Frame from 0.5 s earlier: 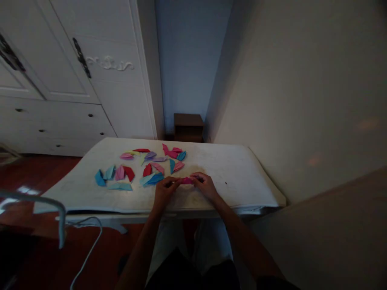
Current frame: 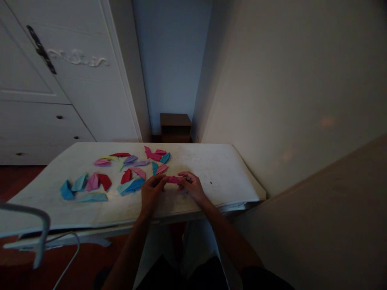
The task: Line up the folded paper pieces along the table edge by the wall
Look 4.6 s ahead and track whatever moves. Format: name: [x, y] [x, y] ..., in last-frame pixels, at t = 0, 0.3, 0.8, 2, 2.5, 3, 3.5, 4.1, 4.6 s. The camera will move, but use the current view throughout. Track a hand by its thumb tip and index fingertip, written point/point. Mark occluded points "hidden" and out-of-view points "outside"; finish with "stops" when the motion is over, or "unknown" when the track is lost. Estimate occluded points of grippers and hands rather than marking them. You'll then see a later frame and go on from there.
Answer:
magenta folded paper: [174, 180] [205, 163] [232, 150] [227, 147] stops
left hand: [169, 178]/[167, 177] [197, 163]/[196, 164] [201, 162]/[201, 167] [202, 168]/[202, 171] [201, 167]/[202, 170] [201, 167]/[202, 170] [201, 168]/[201, 170] [201, 168]/[201, 170] [198, 183]/[199, 185]
right hand: [179, 179]/[178, 176] [204, 166]/[202, 168] [230, 148]/[232, 152] [223, 151]/[225, 147] [223, 151]/[227, 146] [223, 151]/[225, 148] [226, 152]/[225, 148] [215, 155]/[212, 153] [200, 169]/[197, 168]

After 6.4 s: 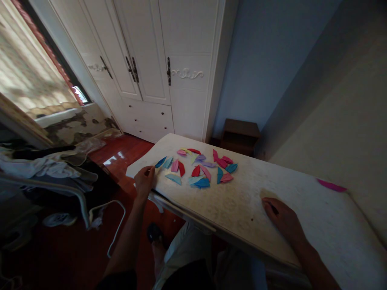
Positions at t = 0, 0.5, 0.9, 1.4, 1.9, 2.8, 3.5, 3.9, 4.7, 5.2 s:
blue folded paper: [160, 163] [188, 156] [262, 178] [308, 175] [306, 174] [303, 172] [299, 170] [297, 169] [311, 176] [304, 176]
left hand: [154, 167]/[154, 168] [177, 160]/[178, 162] [249, 171]/[246, 175] [298, 168]/[295, 170] unknown

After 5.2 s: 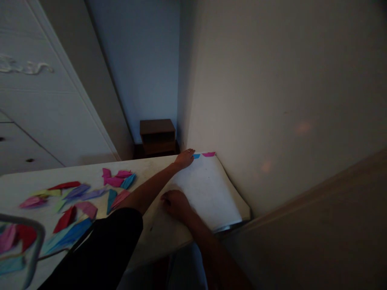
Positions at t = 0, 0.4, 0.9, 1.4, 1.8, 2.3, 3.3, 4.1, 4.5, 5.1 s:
light pink folded paper: [88, 209] [88, 209] [88, 209] [88, 209] [86, 208] [94, 199] [215, 164] [210, 159] stops
left hand: [194, 157]/[196, 152] [178, 173]/[181, 169] [127, 248]/[130, 249] [121, 250]/[124, 254] [115, 247]/[120, 253] [114, 243]/[117, 250] [128, 241]/[133, 242] [126, 240]/[131, 242] stops
right hand: [164, 203]/[159, 200] [166, 201]/[161, 201] [158, 197]/[158, 195] [91, 212]/[88, 204] [89, 210]/[94, 209] [97, 198]/[98, 199] [217, 163]/[215, 164] [208, 165]/[207, 159] stops

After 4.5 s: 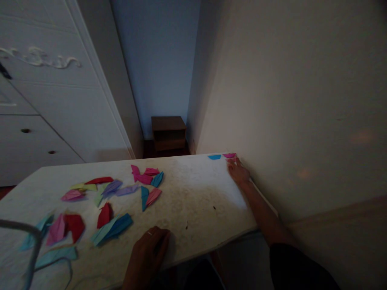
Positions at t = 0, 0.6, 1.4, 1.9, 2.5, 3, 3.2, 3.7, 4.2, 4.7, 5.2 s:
lavender folded paper: [128, 190] [128, 190] [128, 190] [128, 190] [128, 190] [128, 190] [130, 191] [161, 183] [221, 165] stops
left hand: [168, 236]/[170, 237] [168, 238]/[170, 237] [108, 243]/[100, 233] [99, 254]/[100, 239] [84, 239]/[89, 226] [120, 196]/[127, 186] [121, 198]/[128, 190] [154, 191]/[159, 181] [216, 167]/[218, 165] [217, 162]/[217, 164] [215, 165]/[216, 163]
right hand: [230, 165]/[229, 159] [230, 165]/[230, 160] [193, 198]/[200, 204] [195, 198]/[200, 203] [195, 199]/[200, 205] [195, 198]/[199, 202] [195, 197]/[199, 202] [194, 195]/[198, 202] [193, 195]/[196, 199] stops

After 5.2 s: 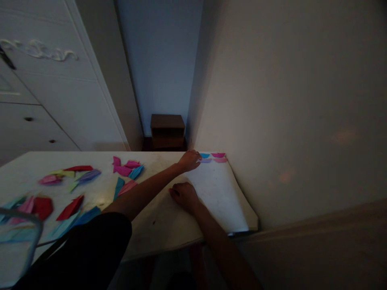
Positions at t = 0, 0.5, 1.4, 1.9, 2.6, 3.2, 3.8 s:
teal blue folded paper: [119, 187] [119, 187] [119, 187] [97, 194] [109, 188] [188, 167] [222, 167]
left hand: [199, 163]/[201, 162] [151, 211]/[153, 212] [119, 232]/[105, 245] [119, 230]/[106, 243] [114, 225]/[105, 239] [117, 221]/[108, 236] [121, 218]/[113, 232]
right hand: [170, 190]/[173, 195] [170, 190]/[175, 199] [119, 206]/[117, 191] [96, 200]/[97, 197] [116, 185]/[123, 183] [195, 163]/[197, 166] [231, 164]/[230, 165]

